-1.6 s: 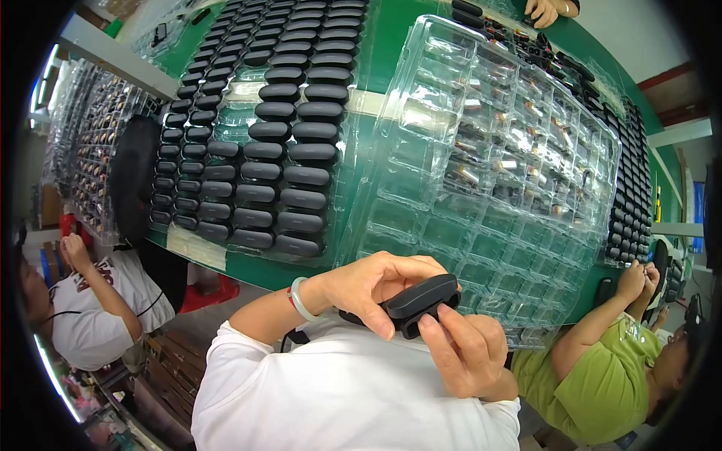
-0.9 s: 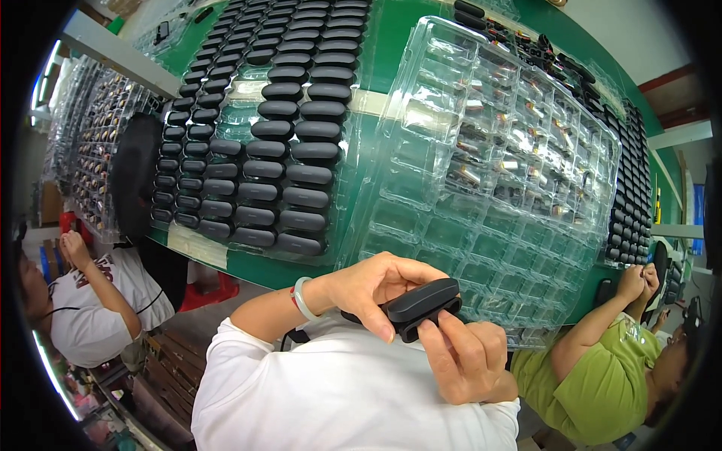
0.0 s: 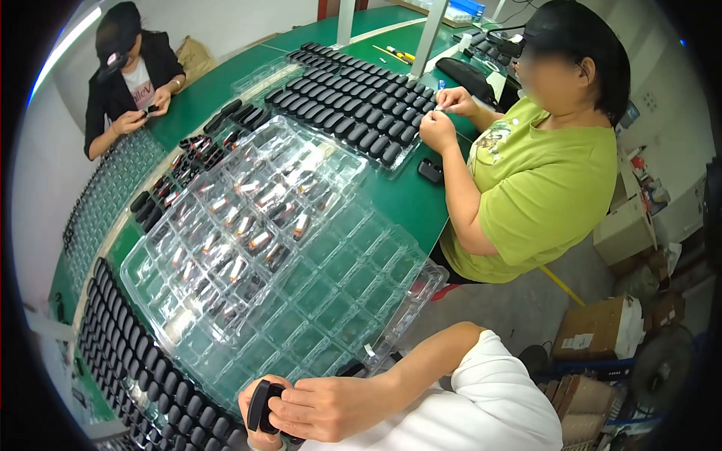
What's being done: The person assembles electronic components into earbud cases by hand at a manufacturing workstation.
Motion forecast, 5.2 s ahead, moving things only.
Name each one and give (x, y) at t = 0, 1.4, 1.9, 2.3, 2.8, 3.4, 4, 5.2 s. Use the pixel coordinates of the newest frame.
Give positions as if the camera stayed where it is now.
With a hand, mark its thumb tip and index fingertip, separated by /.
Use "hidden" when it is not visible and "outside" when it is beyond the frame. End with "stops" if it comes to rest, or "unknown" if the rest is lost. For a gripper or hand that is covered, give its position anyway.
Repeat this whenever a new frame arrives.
black earbud case: (265, 407) (257, 410) (268, 416) (283, 415) (293, 399) (283, 390) (284, 399) (283, 398)
left hand: (273, 436)/(281, 389) (256, 397)/(268, 382) (279, 443)/(285, 397) (291, 446)/(301, 389) (299, 430)/(311, 377) (277, 438)/(300, 359) (276, 443)/(301, 369) (276, 434)/(299, 377)
right hand: (299, 423)/(277, 414) (289, 424)/(270, 423) (299, 423)/(296, 422) (314, 418)/(290, 422) (321, 397)/(295, 409) (309, 396)/(285, 398) (308, 405)/(287, 410) (316, 406)/(287, 404)

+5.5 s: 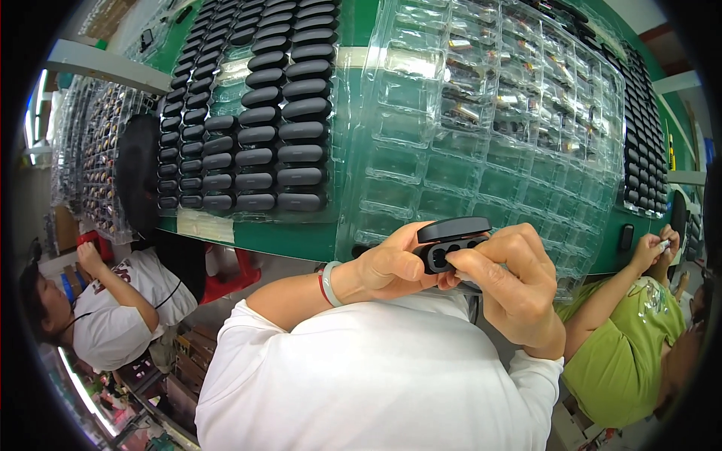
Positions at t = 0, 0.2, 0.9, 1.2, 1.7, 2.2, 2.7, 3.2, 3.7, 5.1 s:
black earbud case: (452, 244) (450, 247) (450, 264) (454, 272) (444, 289) (450, 286) (454, 268) (449, 276) (457, 259) (453, 270)
left hand: (414, 270)/(477, 239) (418, 276)/(479, 239) (417, 299)/(475, 251) (426, 319)/(482, 269) (406, 333)/(477, 279) (417, 329)/(480, 276) (422, 305)/(480, 262) (410, 314)/(481, 270) (416, 279)/(482, 256) (409, 257)/(451, 227)
right hand: (462, 284)/(460, 254) (464, 287)/(457, 263) (451, 295)/(449, 279) (459, 307)/(456, 288) (443, 309)/(439, 306) (452, 313)/(449, 301) (456, 297)/(456, 280) (453, 309)/(446, 292) (455, 290)/(452, 274) (451, 268)/(471, 225)

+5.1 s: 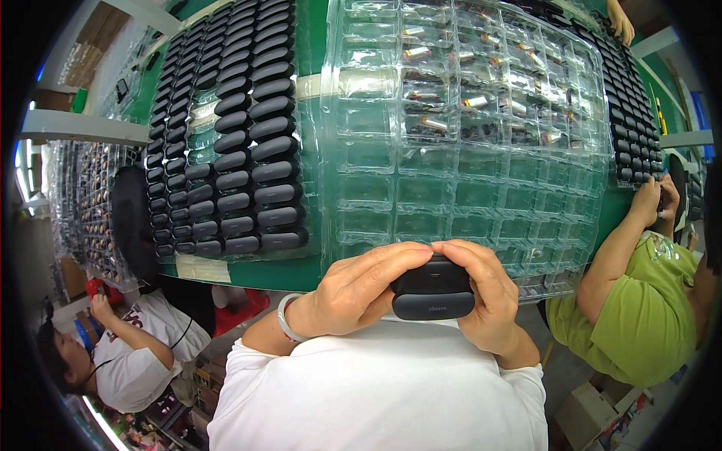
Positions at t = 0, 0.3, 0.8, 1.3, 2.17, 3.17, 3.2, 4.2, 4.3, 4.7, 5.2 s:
black earbud case: (433, 291) (436, 292) (428, 268) (422, 232) (408, 294) (416, 300) (415, 299) (406, 325) (412, 307) (420, 254) (407, 251)
left hand: (391, 281)/(424, 251) (395, 273)/(429, 251) (406, 261)/(418, 228) (380, 218)/(407, 252) (405, 293)/(425, 243) (408, 306)/(421, 237) (408, 309)/(419, 236) (419, 322)/(442, 271) (423, 318)/(442, 258) (422, 286)/(420, 243) (405, 290)/(410, 258)
right hand: (434, 288)/(444, 246) (439, 283)/(446, 254) (431, 271)/(442, 228) (438, 262)/(429, 234) (442, 284)/(427, 263) (413, 303)/(418, 261) (412, 303)/(417, 262) (408, 316)/(415, 294) (413, 303)/(417, 274) (437, 259)/(415, 250) (468, 240)/(404, 266)

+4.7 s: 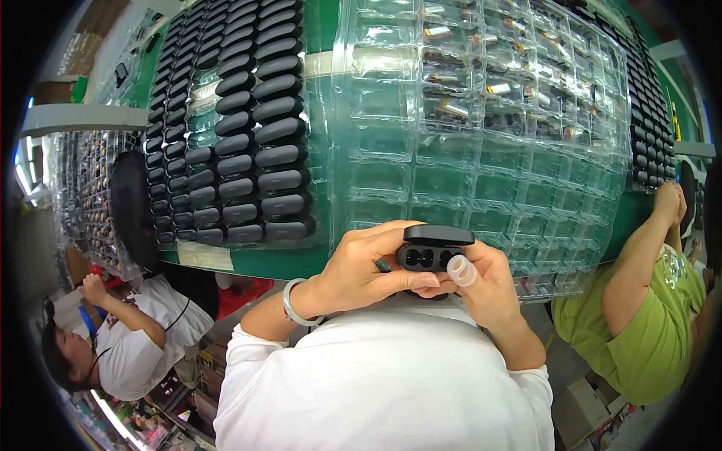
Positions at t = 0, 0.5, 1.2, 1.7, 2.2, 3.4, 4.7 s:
black earbud case: (434, 249) (420, 246) (459, 264) (474, 220) (435, 222) (373, 219) (204, 130)
left hand: (435, 284)/(435, 238) (418, 288)/(424, 253) (459, 297)/(464, 243) (477, 274)/(478, 214) (419, 261)/(416, 218) (347, 231)/(354, 202) (356, 276)/(356, 268)
right hand: (453, 257)/(428, 244) (487, 239)/(417, 261) (443, 273)/(451, 234) (465, 204)/(448, 179) (481, 244)/(430, 215) (424, 279)/(402, 257) (504, 304)/(511, 281)

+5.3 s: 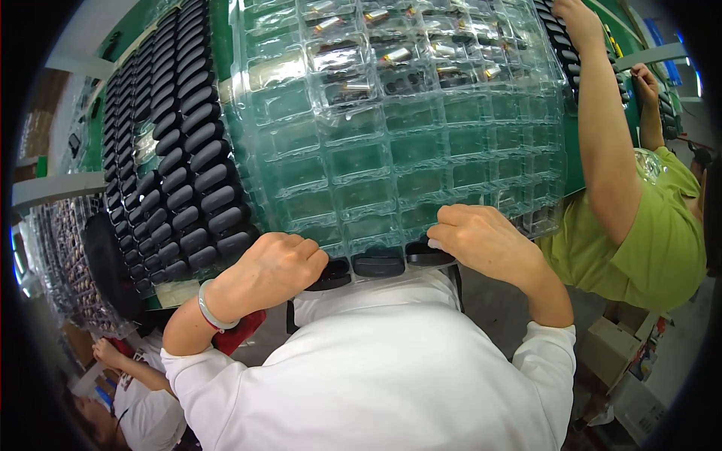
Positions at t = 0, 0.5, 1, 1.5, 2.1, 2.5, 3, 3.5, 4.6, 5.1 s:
clear plastic compartment tray: (395, 118) (393, 121) (394, 117) (383, 120) (246, 107) (242, 114) (248, 105) (252, 89) stops
closed black earbud case: (378, 265) (378, 265) (378, 265) (378, 265) (378, 265) (378, 265) (297, 252) (204, 232) (190, 148) (527, 32)
open black earbud case: (429, 255) (429, 255) (429, 255) (429, 255) (429, 255) (306, 183) (285, 202) hidden (330, 89) (494, 223)
left hand: (313, 270)/(305, 267) (306, 291)/(294, 288) (251, 139)/(228, 123) (223, 120)/(236, 109) (116, 177)/(126, 156) (132, 186)/(107, 180) (248, 251)/(250, 222) (207, 250)/(202, 211) (199, 171)/(194, 125) (517, 39)/(522, 22)
right hand: (439, 245)/(444, 240) (428, 258)/(432, 256) (427, 256)/(440, 248) (434, 296)/(433, 252) (329, 239)/(304, 197) (302, 200)/(279, 184) (302, 198)/(288, 187) (271, 205)/(257, 197) (355, 93)/(328, 52) (493, 240)/(507, 213)

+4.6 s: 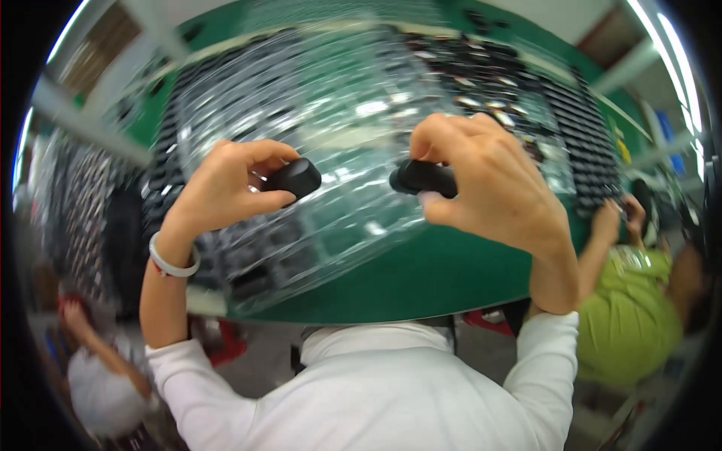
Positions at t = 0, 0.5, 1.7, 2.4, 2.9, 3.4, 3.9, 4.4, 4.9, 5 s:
clear plastic compartment tray: (322, 152) (322, 152) (322, 152) (322, 152) (322, 152) (311, 127) outside outside (262, 30) (264, 50)
open black earbud case: (250, 282) (250, 282) (250, 282) (250, 282) (255, 275) (248, 279) (273, 319) hidden hidden hidden
closed black earbud case: (293, 179) (554, 146) hidden (430, 278) stops
open black earbud case: (423, 178) (502, 301) (456, 247) (451, 251) stops
left hand: (284, 199)/(290, 159) (544, 151)/(552, 136) (429, 300)/(438, 278) (248, 268)/(241, 261) (252, 269)/(255, 256) (251, 263)/(244, 258) (268, 314)/(265, 304) (403, 266)/(401, 264) (403, 271)/(401, 270) (400, 275)/(398, 274)
right hand: (439, 186)/(434, 154) (496, 314)/(512, 293) (458, 253)/(463, 229) (460, 258)/(474, 224) (431, 240)/(421, 194) (423, 210)/(412, 200) (386, 73)/(363, 55) (342, 25)/(317, 13) (367, 55)/(348, 43) (371, 57)/(351, 47)

